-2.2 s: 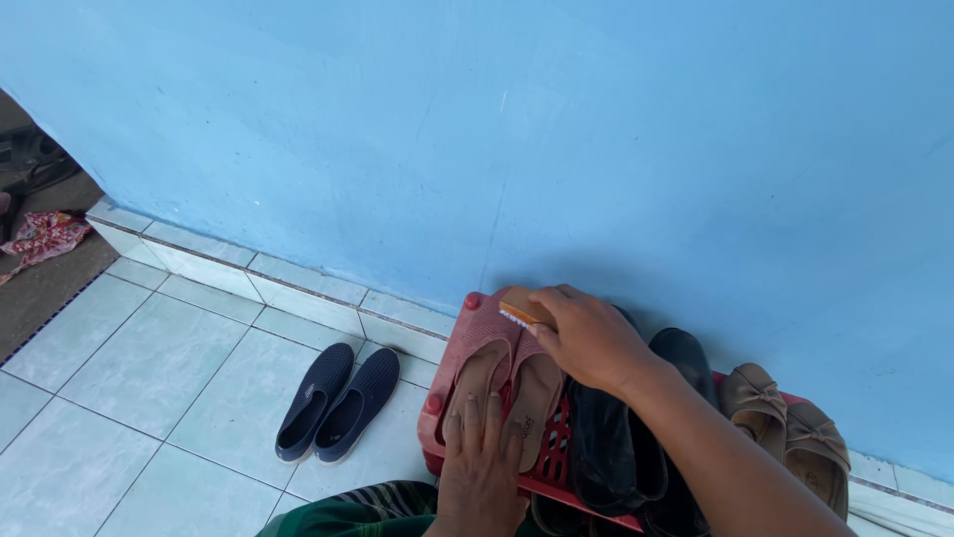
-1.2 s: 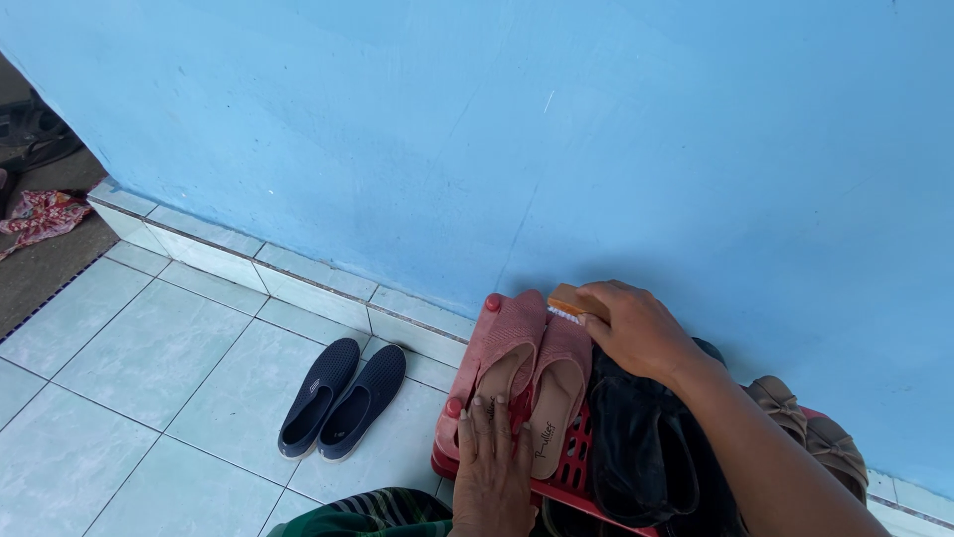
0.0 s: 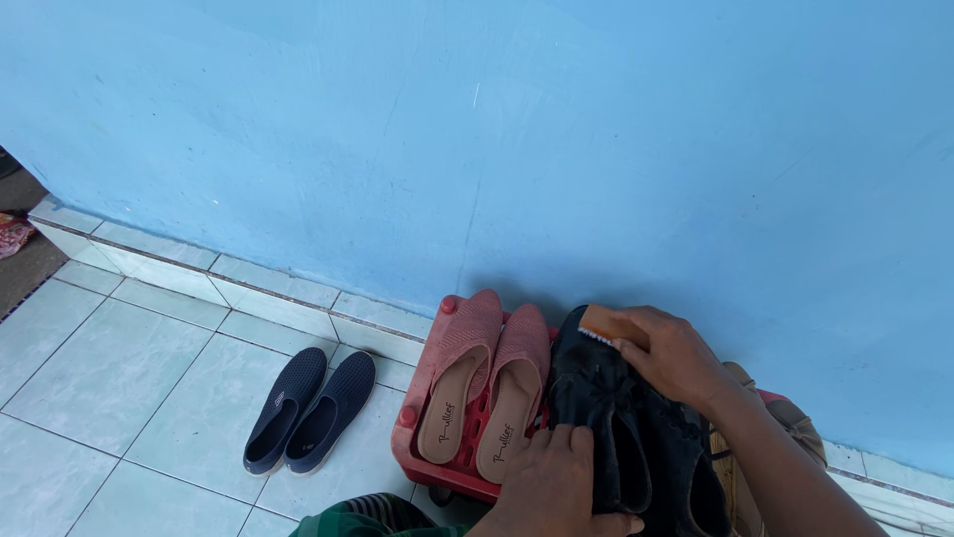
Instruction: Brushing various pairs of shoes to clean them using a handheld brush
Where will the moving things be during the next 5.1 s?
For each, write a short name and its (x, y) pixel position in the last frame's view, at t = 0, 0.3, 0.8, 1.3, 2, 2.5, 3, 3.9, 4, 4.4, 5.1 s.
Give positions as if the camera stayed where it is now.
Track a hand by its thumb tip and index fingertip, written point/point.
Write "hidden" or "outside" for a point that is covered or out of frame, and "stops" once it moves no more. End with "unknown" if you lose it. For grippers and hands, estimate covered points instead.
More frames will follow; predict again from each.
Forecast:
wooden shoe brush with white bristles: (605, 325) (614, 339) (798, 364) (712, 400) (717, 371) (706, 350) (698, 350) (894, 467) (914, 492) (827, 483) (828, 462)
tan ballet flat with bow: (730, 433) (730, 433) (730, 433) (730, 433) (730, 433) (730, 433) (730, 433) (730, 433) (730, 433) (867, 492) (794, 466)
tan ballet flat with bow: (793, 433) (793, 433) (793, 433) (793, 433) (793, 433) (793, 433) (793, 433) (793, 433) (793, 433) (893, 533) (832, 491)
left hand: (641, 525)/(585, 453) (642, 526)/(586, 446) outside/(614, 402) outside/(708, 468) outside/(686, 484) (706, 528)/(682, 478) outside/(685, 468) outside outside/(768, 523) outside/(770, 523) outside/(752, 499)
right hand: (620, 344)/(615, 311) (633, 354)/(628, 319) (816, 376)/(811, 365) (733, 430)/(733, 399) (732, 394)/(735, 371) (710, 377)/(714, 355) (702, 376)/(711, 358) (913, 482)/(895, 454) (928, 508)/(898, 471) (811, 495)/(838, 492) (808, 478)/(828, 477)

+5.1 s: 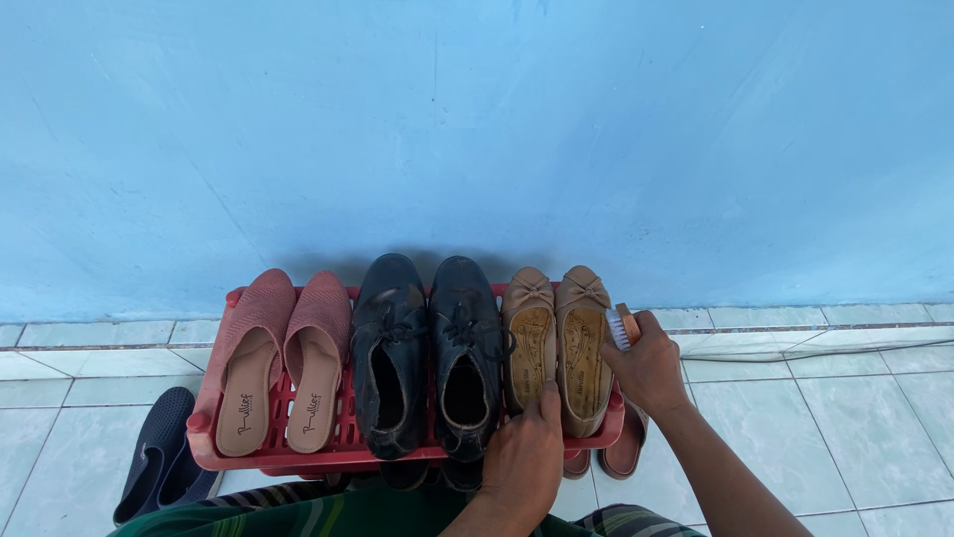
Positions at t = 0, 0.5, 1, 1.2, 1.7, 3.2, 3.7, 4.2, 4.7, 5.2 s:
wooden shoe brush with white bristles: (622, 327) (614, 339) (555, 392) (490, 445) (472, 445) (634, 332) (615, 350) (660, 315) (591, 306) (535, 288)
tan ballet flat with bow: (583, 351) (584, 356) (577, 347) (577, 347) (577, 347) (575, 353) (575, 359) (576, 361) (576, 366) (573, 371)
left hand: (557, 435)/(552, 382) (559, 432)/(546, 384) (443, 459)/(413, 421) (413, 442)/(397, 406) (408, 441)/(399, 427) (581, 430)/(559, 427) (554, 417)/(548, 424) (579, 445)/(557, 434) stops
right hand: (609, 346)/(625, 340) (603, 354)/(619, 336) (527, 407)/(530, 372) (480, 464)/(475, 401) (467, 456)/(466, 416) (628, 355)/(632, 322) (619, 366)/(619, 329) (665, 303)/(662, 303) (606, 318)/(605, 292) (549, 307)/(543, 284)

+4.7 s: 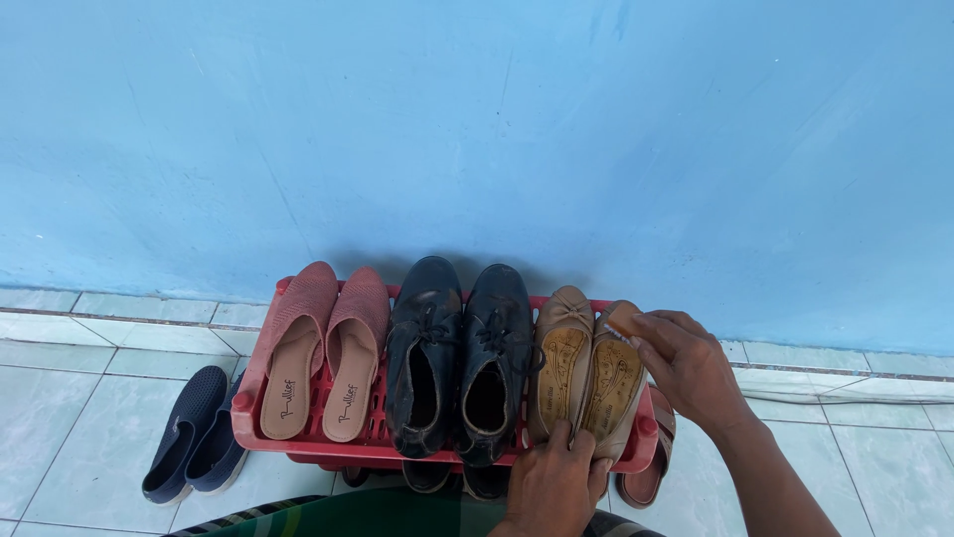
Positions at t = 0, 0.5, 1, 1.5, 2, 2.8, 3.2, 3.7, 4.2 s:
wooden shoe brush with white bristles: (630, 324) (575, 300) (564, 301) (590, 304) (650, 438) (634, 439) (636, 443) (633, 449) (627, 468)
right hand: (646, 337)/(645, 311) (587, 320)/(583, 297) (576, 319)/(571, 299) (600, 321)/(605, 301) (654, 438)/(667, 422) (628, 453)/(651, 431) (636, 453)/(656, 431) (633, 462)/(652, 439) (626, 476)/(648, 455)

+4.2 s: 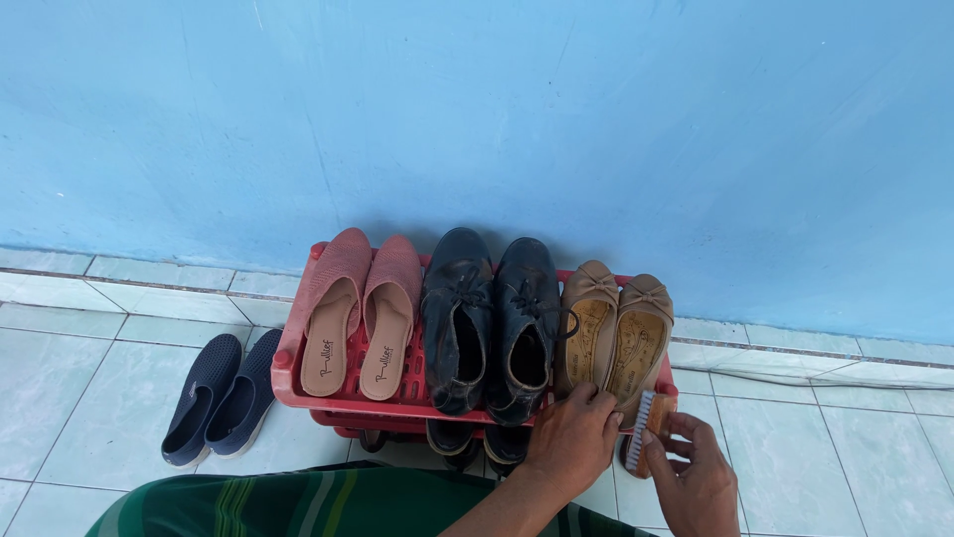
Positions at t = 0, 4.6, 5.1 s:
pair of maroon flats: hidden (385, 471) (374, 490)
left hand: (620, 416)/(612, 410) (394, 473)/(391, 444) (373, 455)/(364, 437)

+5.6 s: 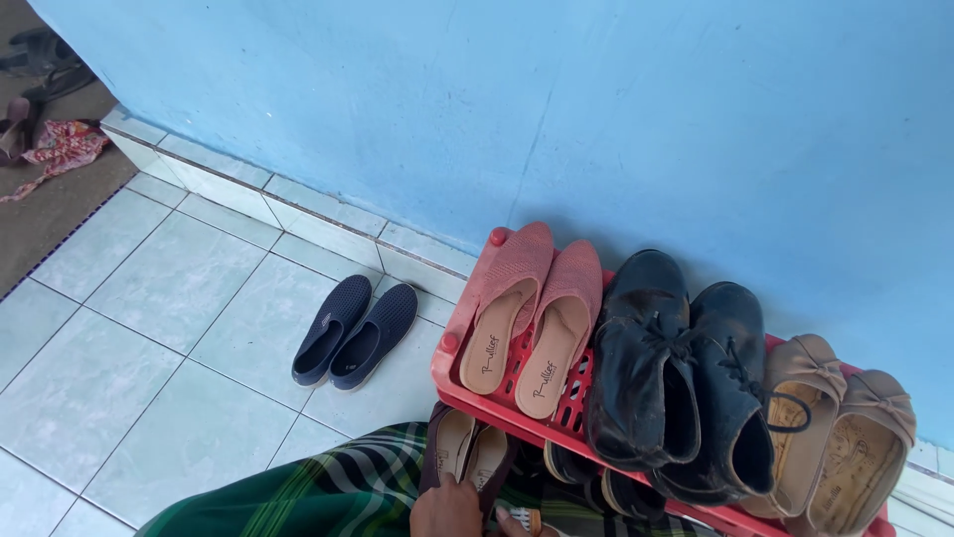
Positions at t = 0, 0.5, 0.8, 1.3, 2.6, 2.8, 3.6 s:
wooden shoe brush with white bristles: hidden outside (532, 529) (532, 477) outside outside outside
pair of maroon flats: (470, 455) (482, 478) (496, 447) (495, 428) (485, 426) stops
left hand: (474, 497)/(468, 499) outside (505, 509)/(497, 496) (504, 489)/(504, 451) (533, 463)/(518, 476) (572, 461)/(551, 467) (640, 480)/(612, 486)

